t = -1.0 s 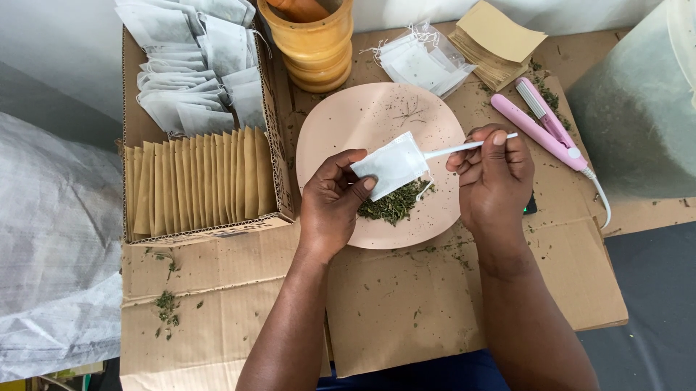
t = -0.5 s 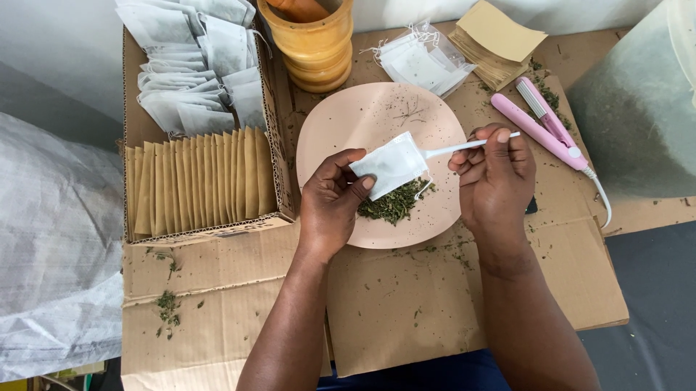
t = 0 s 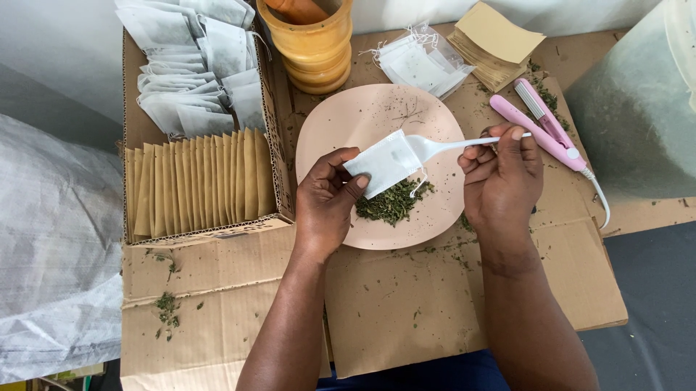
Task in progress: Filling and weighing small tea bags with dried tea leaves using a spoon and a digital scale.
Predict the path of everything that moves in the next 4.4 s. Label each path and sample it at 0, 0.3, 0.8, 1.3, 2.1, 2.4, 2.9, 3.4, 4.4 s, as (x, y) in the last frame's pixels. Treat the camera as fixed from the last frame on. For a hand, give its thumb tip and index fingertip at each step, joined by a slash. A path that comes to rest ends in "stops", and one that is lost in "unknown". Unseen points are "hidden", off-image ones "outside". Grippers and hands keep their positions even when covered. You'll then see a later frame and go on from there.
white drawstring tea bag: (384, 164) (371, 153) (344, 149) (344, 152) (345, 162) stops
white plastic spoon: (461, 143) (468, 136) (450, 157) (440, 202) (471, 205) stops
left hand: (363, 179)/(353, 154) (356, 174)/(338, 141) (355, 172)/(341, 146) (353, 169)/(347, 155) (347, 165)/(348, 160) (349, 165)/(350, 158) stops
right hand: (520, 130)/(496, 135) (535, 130)/(511, 132) (503, 155)/(495, 154) (479, 202)/(472, 199) (563, 175)/(534, 169) (575, 175)/(533, 167) (553, 171)/(520, 172) (551, 171)/(519, 171) (554, 170)/(554, 162)

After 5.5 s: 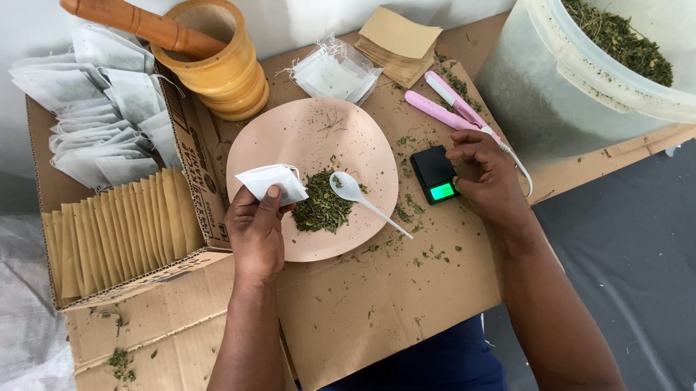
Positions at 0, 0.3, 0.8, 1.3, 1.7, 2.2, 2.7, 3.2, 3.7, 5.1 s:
white drawstring tea bag: (272, 184) (273, 184) (276, 184) (275, 184) (279, 186) (305, 202) (309, 207) (305, 202) stops
left hand: (275, 185)/(275, 178) (276, 185)/(277, 178) (280, 185)/(281, 177) (279, 185)/(279, 177) (283, 187)/(281, 180) (308, 201)/(306, 191) (313, 205)/(314, 199) (309, 204)/(309, 197) stops
right hand: (458, 178)/(450, 154) (455, 175)/(451, 155) (460, 163)/(458, 152) (459, 160)/(453, 154) (463, 156)/(457, 148) (355, 219)/(349, 197) (337, 213)/(330, 198) (470, 161)/(441, 161) (461, 163)/(439, 167) (467, 178)/(459, 150)

